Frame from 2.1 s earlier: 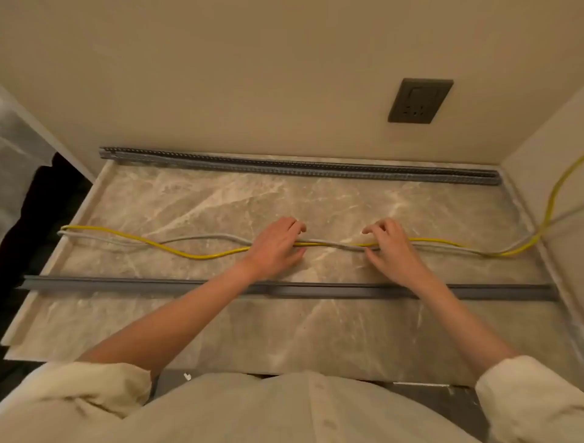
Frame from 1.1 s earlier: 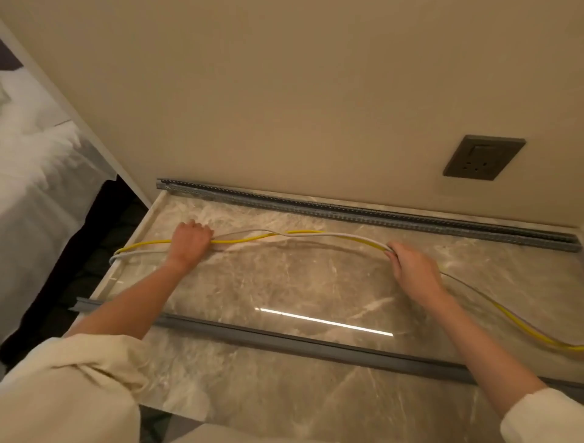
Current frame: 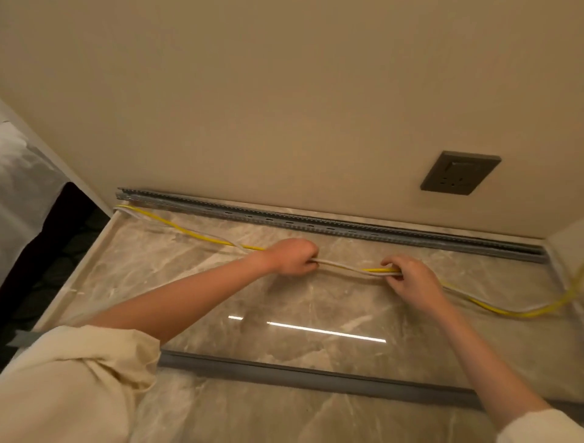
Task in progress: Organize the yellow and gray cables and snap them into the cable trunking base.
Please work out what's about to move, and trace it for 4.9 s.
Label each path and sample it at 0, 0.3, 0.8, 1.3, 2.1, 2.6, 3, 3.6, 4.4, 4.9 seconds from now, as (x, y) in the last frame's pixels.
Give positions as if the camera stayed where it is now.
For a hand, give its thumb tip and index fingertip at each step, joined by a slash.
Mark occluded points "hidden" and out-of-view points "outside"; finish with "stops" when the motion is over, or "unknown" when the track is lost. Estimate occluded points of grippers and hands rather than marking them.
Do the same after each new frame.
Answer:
yellow and gray cables: (342, 267) (376, 280) (383, 231) (328, 222) (334, 230) (339, 233) (354, 234) (365, 235) (357, 235) (352, 235)
left hand: (315, 264)/(306, 261) (379, 288)/(368, 291) (398, 242)/(383, 240) (370, 226)/(391, 215) (387, 235)/(389, 232) (395, 239)/(392, 235) (429, 241)/(426, 236) (431, 236)/(421, 240) (428, 237)/(424, 233) (424, 239)/(436, 232)
right hand: (387, 277)/(381, 265) (405, 287)/(412, 286) (478, 269)/(480, 293) (471, 237)/(468, 239) (460, 238)/(461, 243) (458, 240)/(470, 238) (475, 242)/(489, 244) (507, 240)/(505, 241) (528, 231)/(524, 236) (540, 238)/(534, 242)

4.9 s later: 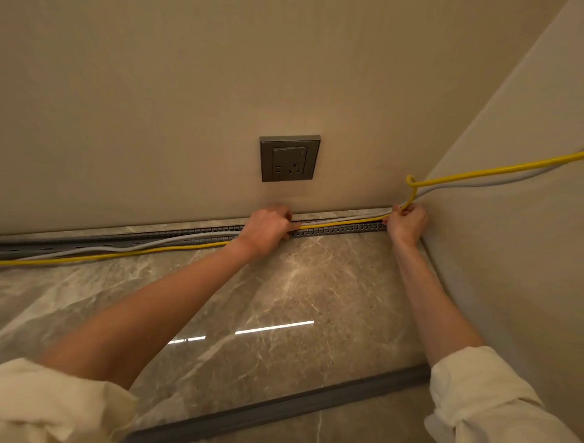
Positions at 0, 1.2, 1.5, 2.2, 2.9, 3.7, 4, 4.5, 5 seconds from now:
yellow and gray cables: (214, 241) (237, 237) (233, 236) (232, 237) (230, 241) (223, 246) (221, 247) (198, 250) (217, 249)
slotted gray trunking base: (196, 237) (208, 230) (207, 228) (205, 230) (202, 231) (204, 237) stops
left hand: (289, 230)/(301, 220) (328, 220)/(326, 210) (325, 218)/(321, 211) (326, 220)/(322, 213) (327, 221)/(341, 201) (316, 229)/(341, 216) (317, 232)/(341, 219) (263, 247)/(269, 223) (206, 253)/(210, 233)
right hand: (394, 206)/(391, 211) (395, 207)/(398, 210) (397, 208)/(398, 205) (406, 206)/(408, 213) (403, 204)/(394, 210) (387, 227)/(402, 227) (359, 236)/(362, 217) (364, 240)/(367, 219) (312, 246)/(330, 220)

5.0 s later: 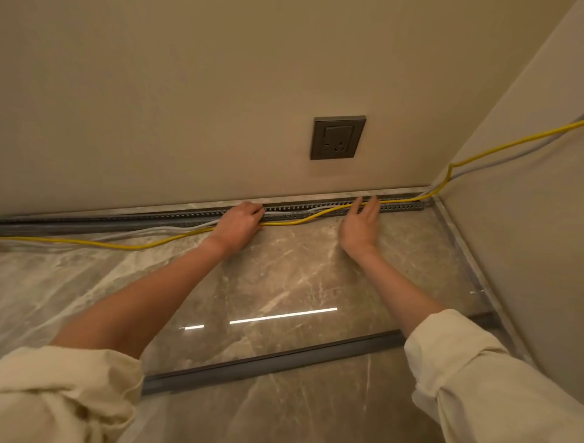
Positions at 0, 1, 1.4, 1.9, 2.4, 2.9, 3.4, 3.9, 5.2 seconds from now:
yellow and gray cables: (266, 222) (266, 211) (268, 212) (235, 215) (230, 213) (216, 216) (204, 217) (196, 217) (215, 216)
left hand: (259, 224)/(261, 208) (245, 216)/(262, 205) (240, 216)/(261, 203) (210, 221)/(213, 212) (198, 215)/(205, 213) (196, 215)/(203, 216) (175, 233)/(182, 211) (122, 220)/(131, 217) (106, 226)/(130, 213)
right hand: (350, 220)/(366, 197) (308, 214)/(300, 206) (302, 226)/(301, 217) (295, 230)/(293, 213) (288, 230)/(294, 211) (233, 228)/(227, 209) (225, 220)/(223, 218) (217, 225)/(217, 221) (186, 230)/(188, 220)

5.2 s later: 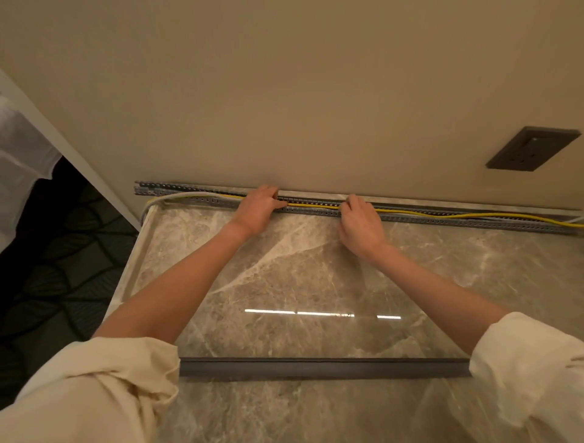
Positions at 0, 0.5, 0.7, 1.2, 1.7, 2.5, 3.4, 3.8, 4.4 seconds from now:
yellow and gray cables: (379, 211) (364, 211) (361, 211) (360, 211) (355, 212) stops
left hand: (268, 205)/(287, 197) (265, 202)/(273, 199) (257, 199)/(256, 195) (218, 190)/(217, 187) (222, 195)/(215, 190) (149, 191)/(142, 195) (129, 188)/(131, 190) (116, 182)/(136, 175) (131, 181)/(137, 178)
right hand: (345, 221)/(345, 212) (289, 212)/(295, 208) (291, 208)/(293, 208) (289, 213)/(289, 209) (237, 207)/(236, 196) (240, 202)/(238, 200) stops

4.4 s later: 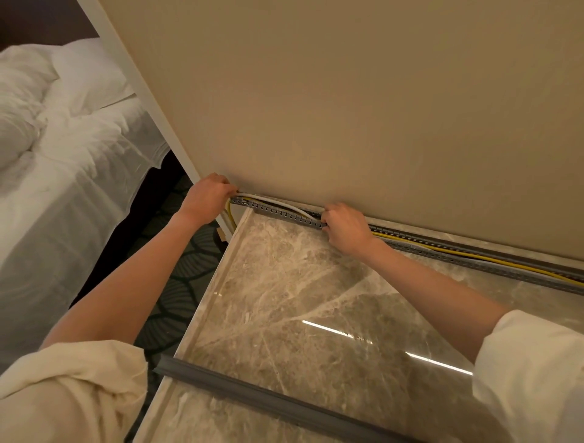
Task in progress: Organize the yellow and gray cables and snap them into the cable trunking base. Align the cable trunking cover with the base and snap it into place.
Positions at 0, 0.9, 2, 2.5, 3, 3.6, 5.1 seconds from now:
yellow and gray cables: (454, 253) (455, 253) (480, 255) (487, 255) stops
smooth gray trunking cover: (360, 432) (360, 432) (360, 432) (360, 432) outside (504, 361) (521, 254)
left hand: (230, 192)/(235, 189) (261, 210)/(260, 201) (309, 247)/(310, 222) (460, 396)/(463, 378) outside/(546, 433) (533, 379)/(514, 377) outside
right hand: (325, 224)/(326, 221) (325, 225)/(326, 222) (423, 267)/(423, 238) outside outside outside outside

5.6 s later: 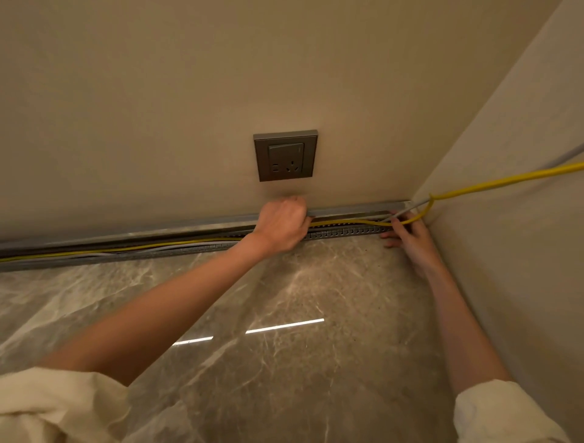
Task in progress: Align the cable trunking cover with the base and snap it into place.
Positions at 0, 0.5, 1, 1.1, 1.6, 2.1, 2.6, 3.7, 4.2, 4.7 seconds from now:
yellow and gray cables: (210, 241) (210, 240) (208, 233) (209, 232) (205, 229) (200, 234) (197, 241) (198, 239) (196, 239) (200, 242)
slotted gray trunking base: (201, 245) (201, 245) (199, 238) (199, 237) (196, 233) (190, 238) (188, 246) stops
smooth gray trunking cover: (201, 229) (202, 230) (199, 224) (199, 223) (195, 218) (190, 221) (192, 227) (193, 227) (191, 231) (196, 235)
left hand: (310, 212)/(299, 215) (307, 238)/(299, 223) (309, 231)/(300, 218) (309, 228)/(300, 216) (308, 223)/(297, 210) (308, 231)/(292, 213) (342, 228)/(308, 219) (344, 216)/(304, 220) (338, 228)/(322, 218) (339, 228)/(332, 211)
right hand: (392, 220)/(389, 214) (395, 218)/(389, 216) (399, 211)/(399, 204) (401, 211)/(401, 202) (413, 205)/(415, 202) (432, 194)/(406, 193) (425, 193)/(406, 190) (428, 190)/(409, 195) (431, 190)/(419, 209) (430, 185)/(422, 211)

